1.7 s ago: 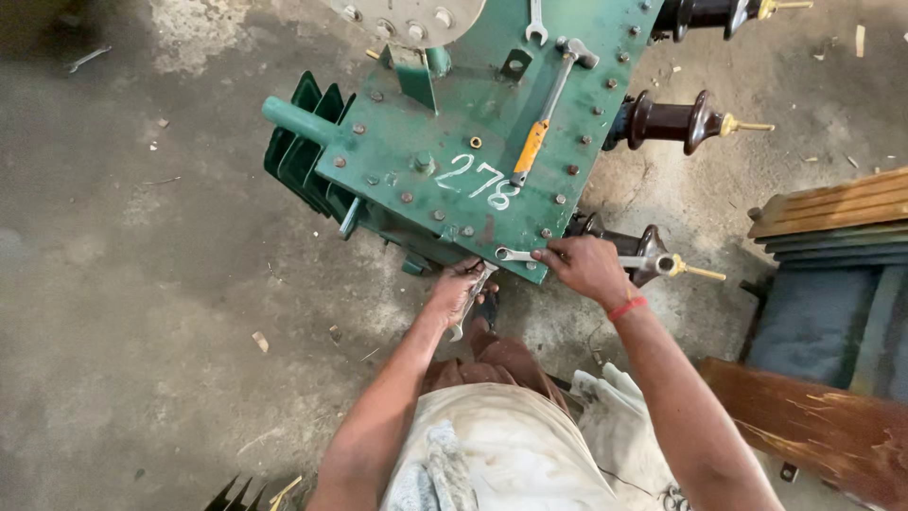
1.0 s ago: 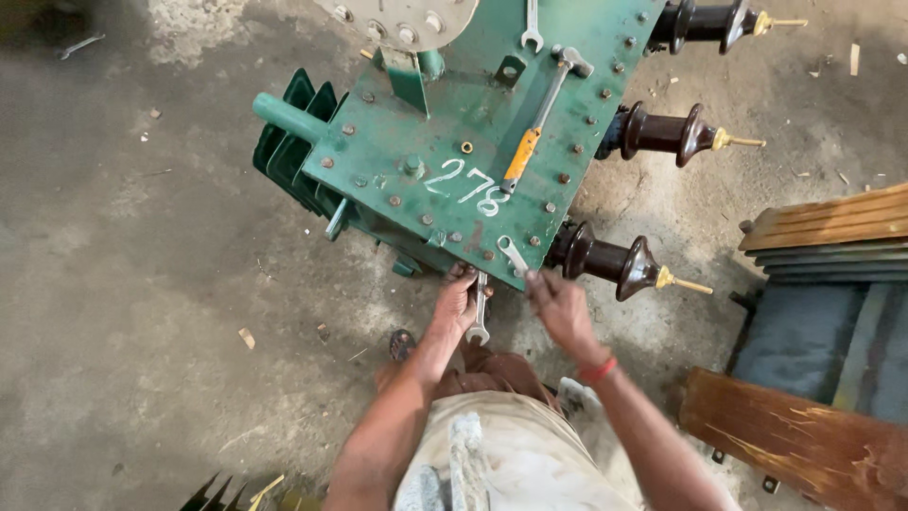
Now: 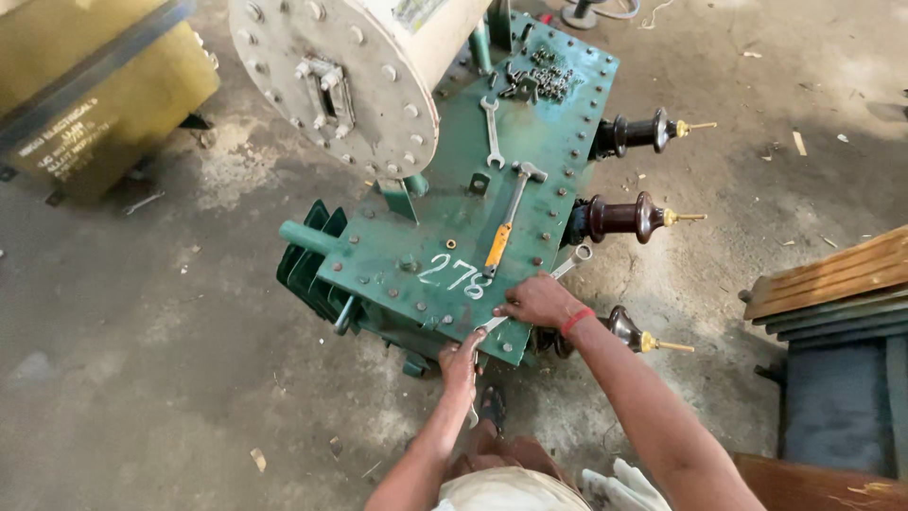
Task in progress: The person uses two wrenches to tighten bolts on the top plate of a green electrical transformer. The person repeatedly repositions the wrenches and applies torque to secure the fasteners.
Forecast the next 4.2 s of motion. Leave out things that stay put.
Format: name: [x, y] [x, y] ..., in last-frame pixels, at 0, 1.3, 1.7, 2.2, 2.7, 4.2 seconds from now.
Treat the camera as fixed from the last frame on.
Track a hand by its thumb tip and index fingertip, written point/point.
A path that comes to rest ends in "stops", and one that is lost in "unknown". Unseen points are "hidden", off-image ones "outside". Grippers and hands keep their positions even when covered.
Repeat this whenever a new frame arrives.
long steel ring wrench: [533, 292] [530, 290] [552, 363] [549, 305] [549, 357] [569, 352]
steel open-ended spanner: [472, 390] [475, 389] [476, 387] [471, 390] [476, 395] [486, 411]
right hand: [504, 308]/[529, 306] [506, 315]/[525, 301] [515, 345]/[527, 351] [554, 315]/[579, 306] [571, 379]/[589, 371] [566, 343]/[574, 312]

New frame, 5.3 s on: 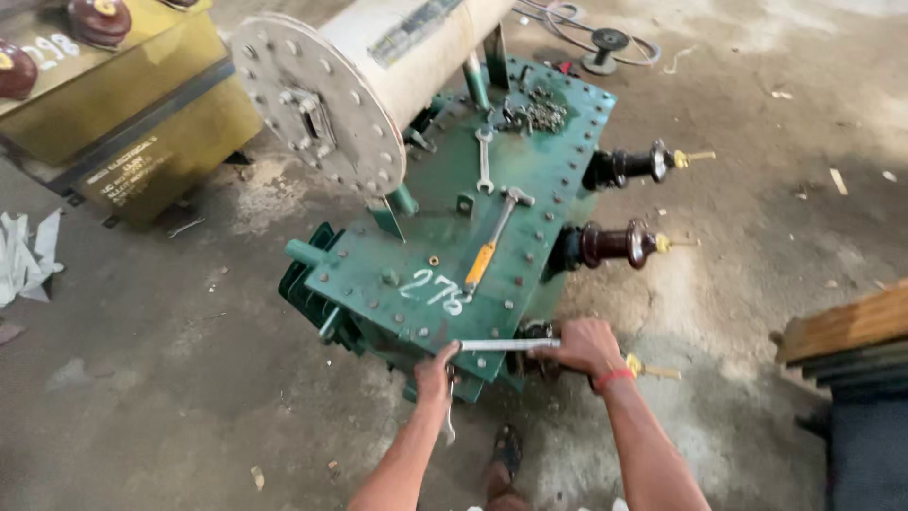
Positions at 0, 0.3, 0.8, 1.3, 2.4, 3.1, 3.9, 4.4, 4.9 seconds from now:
long steel ring wrench: [528, 343] [507, 410] [519, 317] [527, 338] [550, 364] [544, 388] [554, 362] [532, 423] [482, 424]
left hand: [453, 336]/[452, 338] [455, 340]/[451, 354] [452, 347]/[451, 361] [452, 346]/[445, 367] [459, 384]/[467, 377] [468, 384]/[471, 379] [476, 374]/[477, 373] [475, 366]/[478, 371] [476, 361]/[478, 368]
right hand: [535, 350]/[563, 339] [508, 431]/[535, 451] [529, 325]/[550, 310] [530, 344]/[566, 335] [514, 361]/[529, 362] [514, 371]/[522, 371] [510, 362]/[526, 365] [490, 385]/[499, 399] [483, 401]/[487, 407]

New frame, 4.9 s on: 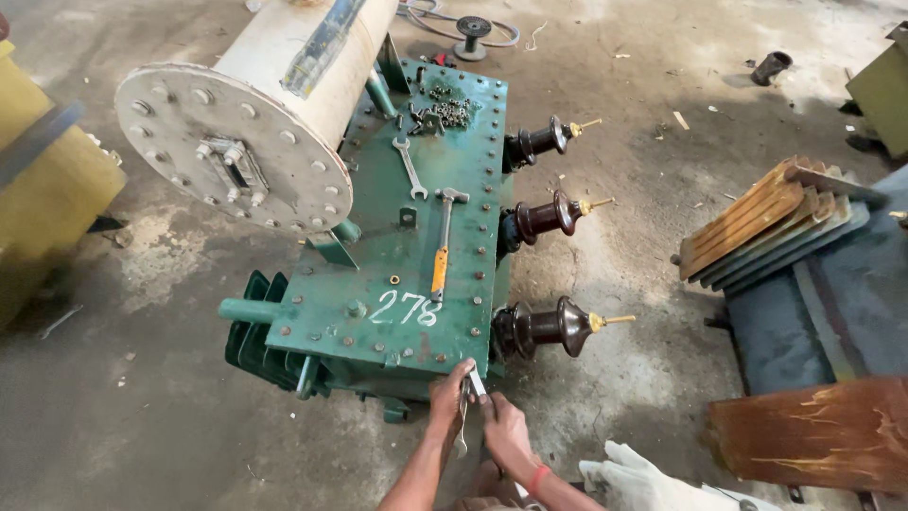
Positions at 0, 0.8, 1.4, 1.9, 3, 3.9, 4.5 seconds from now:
long steel ring wrench: [495, 424] [542, 359] [546, 362] [534, 352] [520, 334] [529, 338] [505, 440]
right hand: [490, 403]/[493, 408] [502, 367]/[522, 368] [496, 373]/[519, 368] [521, 369]/[547, 363] [536, 343]/[550, 322] [551, 339]/[572, 318] [512, 461]/[537, 463]

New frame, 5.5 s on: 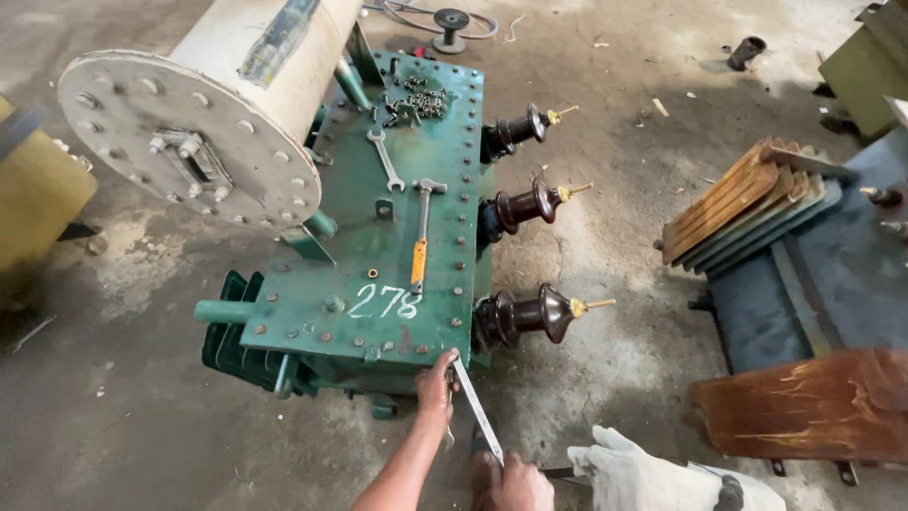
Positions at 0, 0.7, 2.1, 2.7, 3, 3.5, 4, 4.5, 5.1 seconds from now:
long steel ring wrench: [484, 422] [511, 327] [477, 402] [511, 325] [514, 397] [510, 323] [517, 353] stops
steel open-ended spanner: [450, 413] [446, 410] [442, 406] hidden hidden hidden [442, 419] [440, 408] [437, 394]
right hand: [495, 460]/[521, 457] [524, 342]/[552, 318] [525, 397]/[555, 394] [524, 334]/[546, 312] [519, 391]/[556, 391] [528, 324]/[544, 309] [529, 370]/[557, 363] [538, 354]/[548, 336] [514, 375]/[557, 372]

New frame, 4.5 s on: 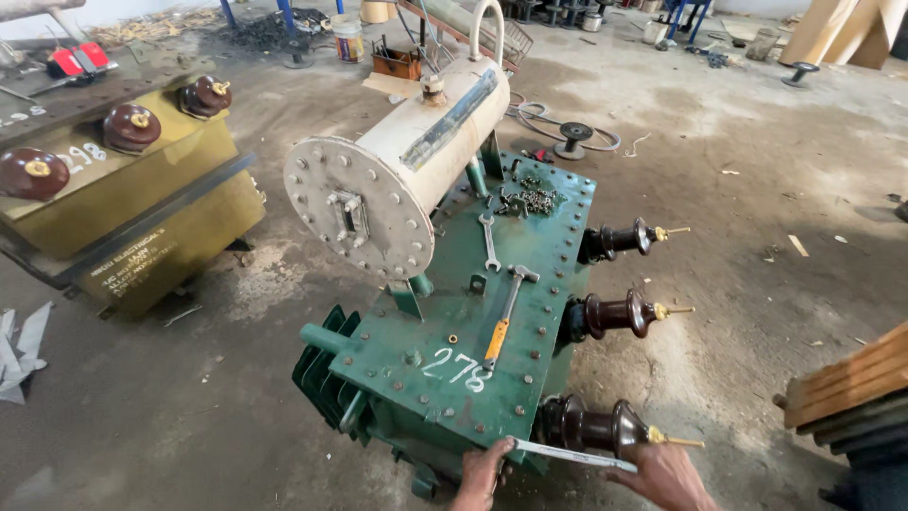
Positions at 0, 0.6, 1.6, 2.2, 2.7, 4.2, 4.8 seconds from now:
long steel ring wrench: [579, 457] [582, 457] [599, 454] [591, 438] [597, 450] [567, 493] [692, 409]
steel open-ended spanner: [486, 496] [487, 480] [497, 498] [495, 501] [493, 506] outside [477, 397]
left hand: [510, 438]/[506, 451] [509, 429]/[500, 446] [513, 431]/[507, 439] [511, 443]/[506, 445] [506, 441]/[503, 451] outside [506, 370]/[493, 360]
right hand: [604, 474]/[619, 458] [572, 485]/[621, 501] [595, 469]/[643, 477] [603, 445]/[625, 436] [600, 462]/[644, 456] [559, 484]/outside [691, 406]/[694, 432]

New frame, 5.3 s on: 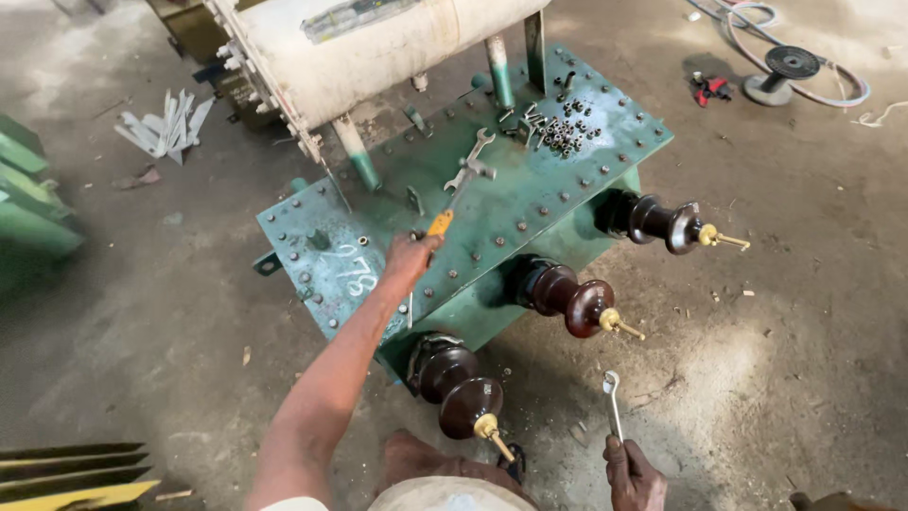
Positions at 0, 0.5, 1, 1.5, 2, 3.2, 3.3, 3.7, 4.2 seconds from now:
long steel ring wrench: [620, 444] [575, 399] [484, 374] [507, 338] [442, 301] [433, 304] [431, 344] [373, 267] [423, 287]
steel open-ended spanner: [411, 284] [314, 261] [447, 356] [409, 372] [409, 364] [406, 363] [405, 361] [403, 353] [405, 363]
hammer with orange grip: [451, 206] [373, 199] stops
left hand: [440, 242]/[432, 253] [359, 208]/[322, 213] [406, 339]/[417, 333] [392, 345]/[388, 337] [393, 342]/[390, 334] [367, 326]/[365, 329] [372, 328]/[378, 330] stops
right hand: [617, 442]/[610, 459] [561, 392]/[563, 404] [463, 369]/[470, 380] [492, 329]/[495, 343] [420, 313]/[438, 307] [397, 315]/[405, 313] [420, 328]/[432, 330] [371, 292]/[384, 271] [400, 309]/[416, 300]

